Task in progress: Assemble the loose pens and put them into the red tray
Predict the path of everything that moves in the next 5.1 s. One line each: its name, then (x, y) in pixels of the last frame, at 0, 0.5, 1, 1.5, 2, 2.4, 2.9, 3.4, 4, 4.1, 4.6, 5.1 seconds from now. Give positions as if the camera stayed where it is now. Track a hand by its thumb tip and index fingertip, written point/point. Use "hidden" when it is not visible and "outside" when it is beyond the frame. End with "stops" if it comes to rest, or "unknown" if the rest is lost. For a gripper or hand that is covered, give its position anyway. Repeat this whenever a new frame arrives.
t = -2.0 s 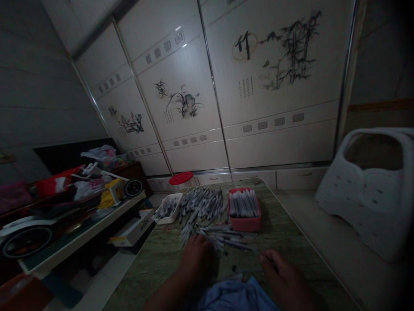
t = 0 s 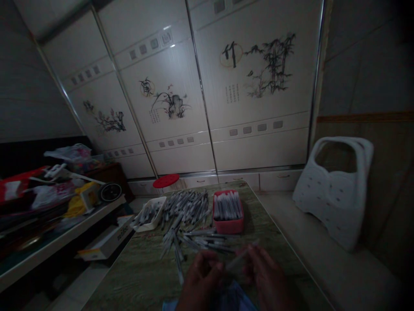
clear pen barrel: (241, 257) (257, 253) (258, 253) (257, 262) (254, 265) (252, 268) (237, 270) (229, 277) (233, 285) (235, 288) (238, 275) (235, 270)
black ink refill: hidden hidden hidden hidden hidden (210, 239) (208, 245) (206, 245) (225, 267) hidden hidden hidden
left hand: (220, 262)/(215, 262) (220, 257)/(224, 259) (224, 255)/(226, 258) (227, 249)/(230, 254) (231, 260)/(236, 267) (204, 236)/(200, 232) (201, 230)/(199, 237) (198, 224)/(198, 229) (224, 243)/(224, 242) (227, 247)/(228, 250) (222, 259)/(224, 265) (237, 297)/(233, 293)
right hand: (247, 245)/(241, 253) (261, 242)/(258, 251) (263, 242)/(260, 253) (252, 248)/(253, 256) unknown

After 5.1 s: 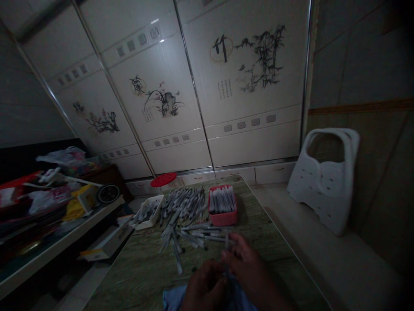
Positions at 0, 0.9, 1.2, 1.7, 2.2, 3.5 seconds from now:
clear pen barrel: (227, 257) (235, 253) (236, 252) (222, 255) (186, 245) (174, 244)
left hand: (228, 280)/(226, 277) (195, 267)/(194, 265) (192, 269)/(197, 274) (217, 272)/(218, 267) (186, 253)/(189, 255) (172, 251)/(177, 251)
right hand: (223, 251)/(222, 239) (236, 237)/(239, 229) (237, 234)/(242, 227) (220, 243)/(225, 235) (238, 233)/(236, 233) (211, 257)/(209, 261)

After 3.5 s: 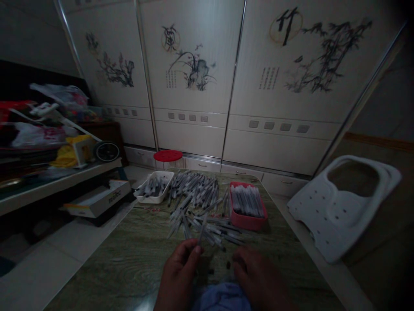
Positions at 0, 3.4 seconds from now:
clear pen barrel: (201, 237) (233, 260)
left hand: (201, 246)/(202, 246) (217, 271)/(221, 268)
right hand: (240, 264)/(235, 267) (251, 253)/(249, 262)

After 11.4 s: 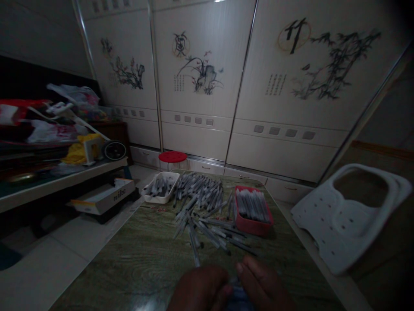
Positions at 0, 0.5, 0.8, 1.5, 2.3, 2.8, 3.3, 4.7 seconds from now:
clear pen barrel: (232, 282) (230, 277) (231, 279) (229, 273) (250, 254) (255, 251) (254, 252) (248, 251)
left hand: (229, 289)/(224, 305) (225, 283)/(223, 300) (226, 284)/(225, 304) (221, 280)/(221, 292) (203, 262)/(209, 258) (214, 274)/(220, 283) (209, 252)/(211, 250) (209, 259)/(213, 250)
right hand: (236, 264)/(243, 287) (240, 267)/(234, 276) (238, 271)/(240, 286) (234, 266)/(240, 285) (269, 248)/(269, 258) (275, 247)/(277, 258) (275, 248)/(277, 259) (268, 248)/(270, 258)

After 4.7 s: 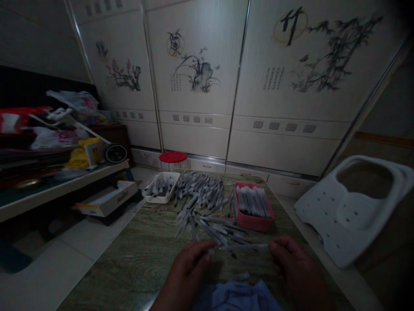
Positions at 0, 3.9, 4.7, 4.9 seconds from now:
clear pen barrel: (248, 247) (247, 203) (241, 199) hidden
left hand: (209, 256)/(213, 247) (173, 229)/(176, 229) (162, 228)/(166, 231) (159, 229)/(164, 231)
right hand: (268, 243)/(270, 253) (251, 205)/(252, 207) (243, 202)/(247, 200) (239, 206)/(239, 211)

